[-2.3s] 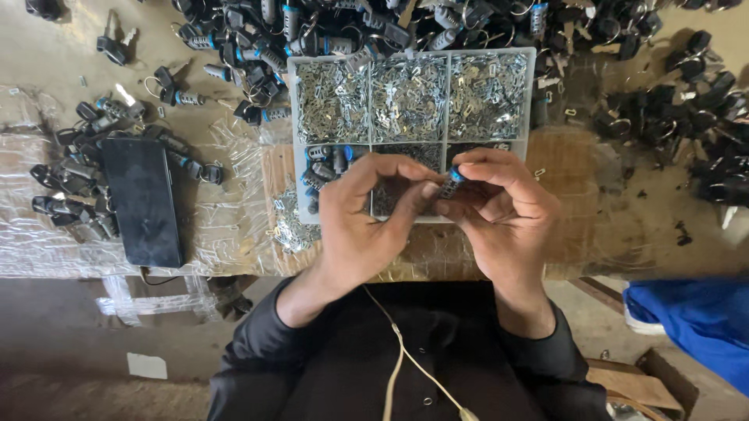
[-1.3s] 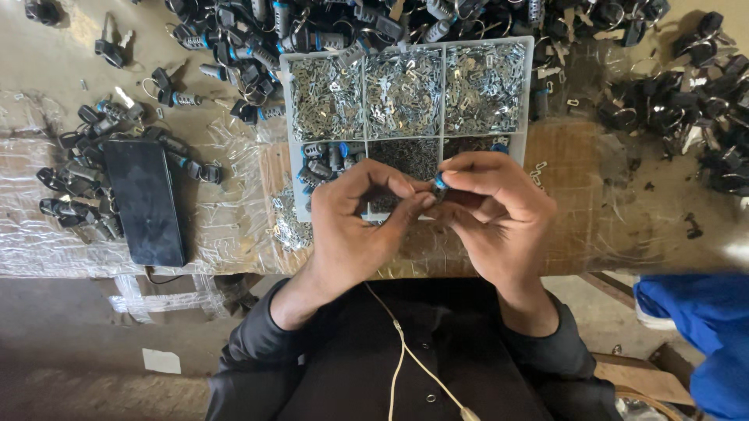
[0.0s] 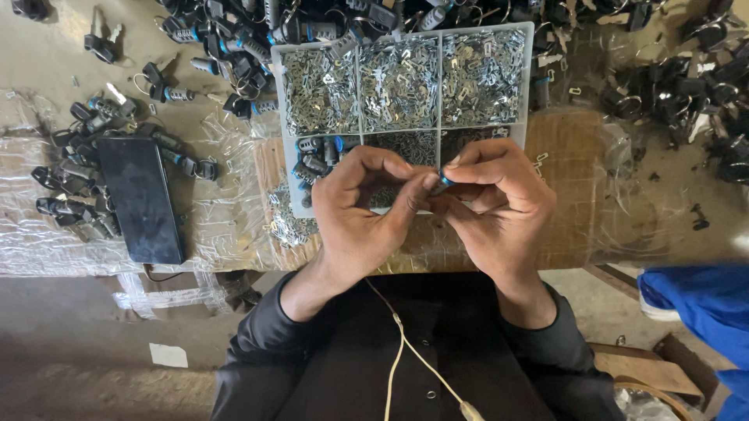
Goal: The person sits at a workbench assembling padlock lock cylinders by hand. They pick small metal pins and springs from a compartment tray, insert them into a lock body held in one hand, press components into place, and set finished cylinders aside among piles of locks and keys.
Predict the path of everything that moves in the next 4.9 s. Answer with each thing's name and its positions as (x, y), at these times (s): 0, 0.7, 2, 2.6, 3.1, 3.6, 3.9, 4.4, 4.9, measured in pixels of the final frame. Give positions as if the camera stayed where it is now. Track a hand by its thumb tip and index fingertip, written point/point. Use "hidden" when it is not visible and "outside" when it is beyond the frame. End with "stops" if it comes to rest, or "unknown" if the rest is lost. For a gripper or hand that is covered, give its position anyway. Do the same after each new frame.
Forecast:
grey lock cylinder with blue cap: (441, 184) (454, 170) (429, 198) (445, 167) (537, 295) (510, 304) (549, 288) (575, 233) (605, 261)
pair of black-headed keys on a ring: hidden hidden hidden hidden hidden hidden (384, 334) (532, 242) (532, 242)
left hand: (426, 179)/(406, 177) (411, 168)/(407, 159) (410, 203)/(415, 183) (397, 170)/(403, 155) (589, 195)/(612, 190) (578, 229)/(587, 221) (416, 313)/(423, 300) (447, 275)/(464, 262) (485, 265)/(500, 245)
right hand: (432, 193)/(452, 172) (437, 191)/(463, 155) (425, 208)/(436, 186) (438, 188)/(454, 153) (526, 312)/(548, 296) (506, 315)/(524, 302) (551, 308)/(569, 286) (567, 246)/(596, 231) (600, 271)/(632, 259)

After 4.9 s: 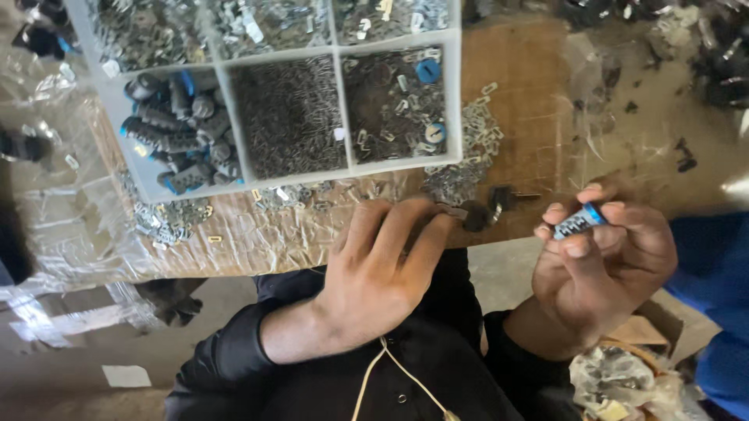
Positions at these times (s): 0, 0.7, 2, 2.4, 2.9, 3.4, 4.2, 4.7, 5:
grey lock cylinder with blue cap: (577, 222) (565, 241) (355, 289) (371, 311) (396, 303) (363, 347) (461, 299) (422, 293) (400, 287)
left hand: (433, 242)/(448, 215) (405, 254)/(405, 235) (306, 299)/(294, 291) (351, 323)/(350, 313) (380, 311)/(376, 302) (357, 357)/(349, 348) (394, 269)/(405, 239) (351, 296)/(349, 281) (382, 307)/(372, 288)
right hand: (572, 236)/(609, 216) (559, 263)/(600, 228) (357, 308)/(358, 268) (379, 321)/(372, 293) (398, 320)/(401, 289) (377, 354)/(365, 323) (462, 322)/(468, 279) (425, 315)/(430, 269) (399, 309)/(402, 270)

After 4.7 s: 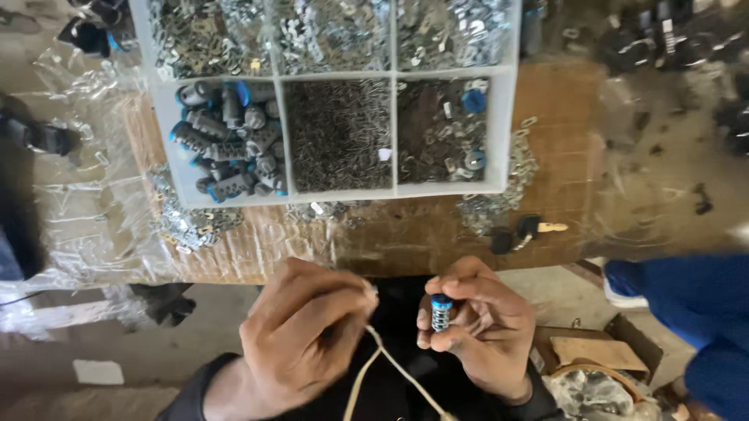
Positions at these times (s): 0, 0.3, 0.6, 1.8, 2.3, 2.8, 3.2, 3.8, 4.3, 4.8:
grey lock cylinder with blue cap: (440, 313) (418, 305) (355, 355) (383, 292) (375, 304) (366, 309) (363, 316) (390, 308) (383, 304) (382, 313)
left hand: (372, 313)/(375, 299) (405, 327)/(400, 308) (342, 361)/(343, 329) (354, 320)/(353, 314) (297, 286)/(275, 250) (292, 277)/(263, 235) (281, 298)/(282, 276) (382, 322)/(378, 315) (353, 329)/(345, 321) (364, 325)/(366, 295)
right hand: (443, 336)/(450, 290) (416, 328)/(421, 289) (368, 359)/(360, 330) (386, 323)/(388, 279) (376, 325)/(371, 282) (367, 330)/(363, 290) (370, 335)/(364, 295) (392, 333)/(394, 298) (381, 328)/(386, 289) (388, 329)/(386, 300)

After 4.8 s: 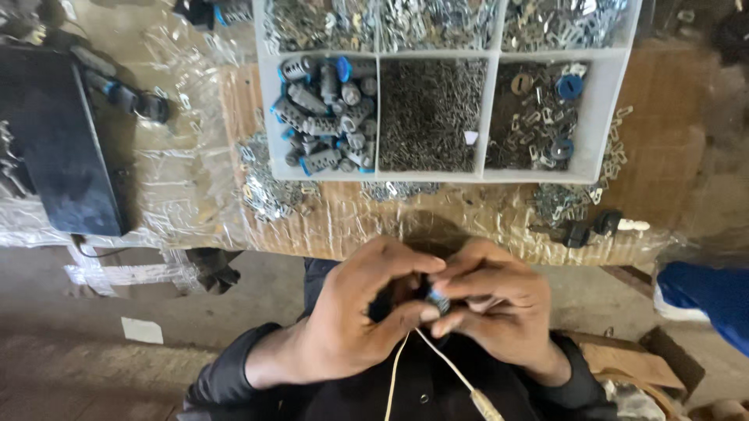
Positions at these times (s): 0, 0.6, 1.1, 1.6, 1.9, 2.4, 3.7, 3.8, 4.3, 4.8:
grey lock cylinder with blue cap: (438, 297) (471, 288) (466, 275) (462, 277) (467, 277) (494, 304) (468, 280) (473, 315) (627, 259) (377, 232)
pair of black-headed keys on a ring: (592, 229) (592, 229) (592, 229) (592, 229) (592, 229) (592, 229) (592, 229) (592, 229) (592, 229) (258, 238)
left hand: (423, 306)/(428, 277) (416, 267)/(420, 219) (378, 285)/(384, 279) (401, 297)/(415, 289) (442, 307)/(450, 296) (431, 258)/(431, 200) (446, 317)/(481, 302) (475, 331)/(492, 294) (473, 229)/(495, 212) (301, 229)/(291, 219)
right hand: (442, 313)/(443, 285) (463, 311)/(478, 273) (458, 297)/(476, 254) (460, 301)/(473, 258) (463, 300)/(470, 266) (489, 325)/(501, 285) (462, 308)/(471, 268) (482, 329)/(487, 288) (634, 268)/(642, 250) (387, 237)/(378, 206)

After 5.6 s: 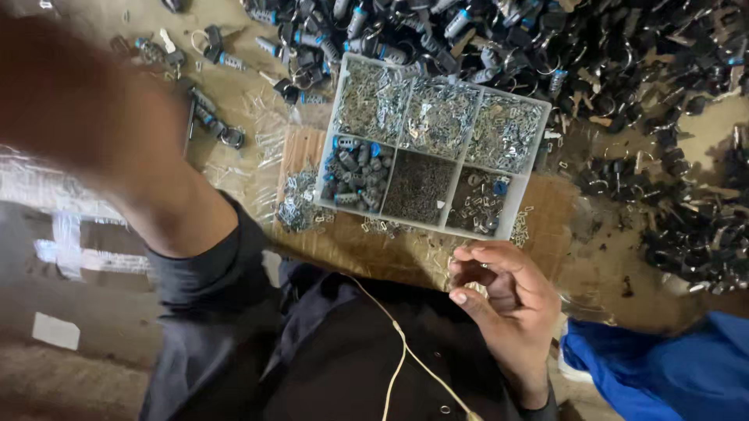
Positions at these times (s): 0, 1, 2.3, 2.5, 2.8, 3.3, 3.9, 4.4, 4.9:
grey lock cylinder with blue cap: hidden (494, 205) (457, 219) (452, 216) (450, 212) (445, 216) (455, 211) (464, 206) (456, 208)
right hand: (454, 290)/(474, 250) (506, 212)/(507, 199) (447, 230)/(469, 211) (445, 228)/(462, 211) (440, 226)/(460, 201) (439, 229)/(455, 206) (438, 224)/(463, 211) (449, 223)/(478, 194) (444, 221)/(472, 198)

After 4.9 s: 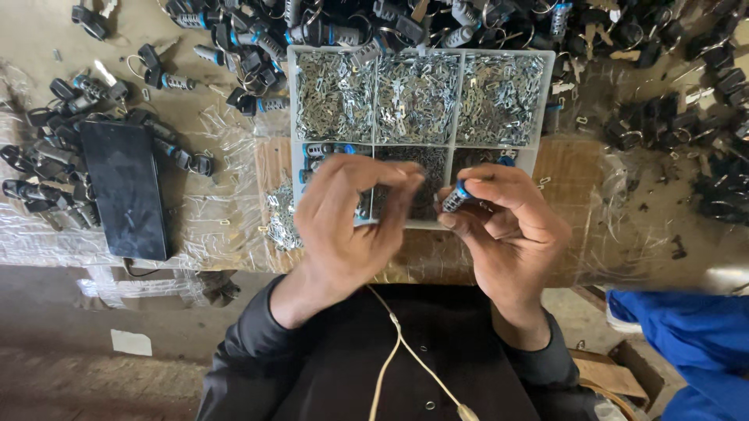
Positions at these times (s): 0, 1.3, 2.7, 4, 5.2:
grey lock cylinder with blue cap: (455, 198) (443, 202) (470, 186) (463, 194) (455, 217)
left hand: (419, 182)/(403, 172) (424, 215)/(431, 198) (400, 188)/(415, 165) (418, 203)/(427, 180) (428, 220)/(434, 202)
right hand: (445, 213)/(471, 186) (448, 209)/(452, 197) (457, 208)/(481, 175) (448, 214)/(477, 185) (440, 224)/(459, 208)

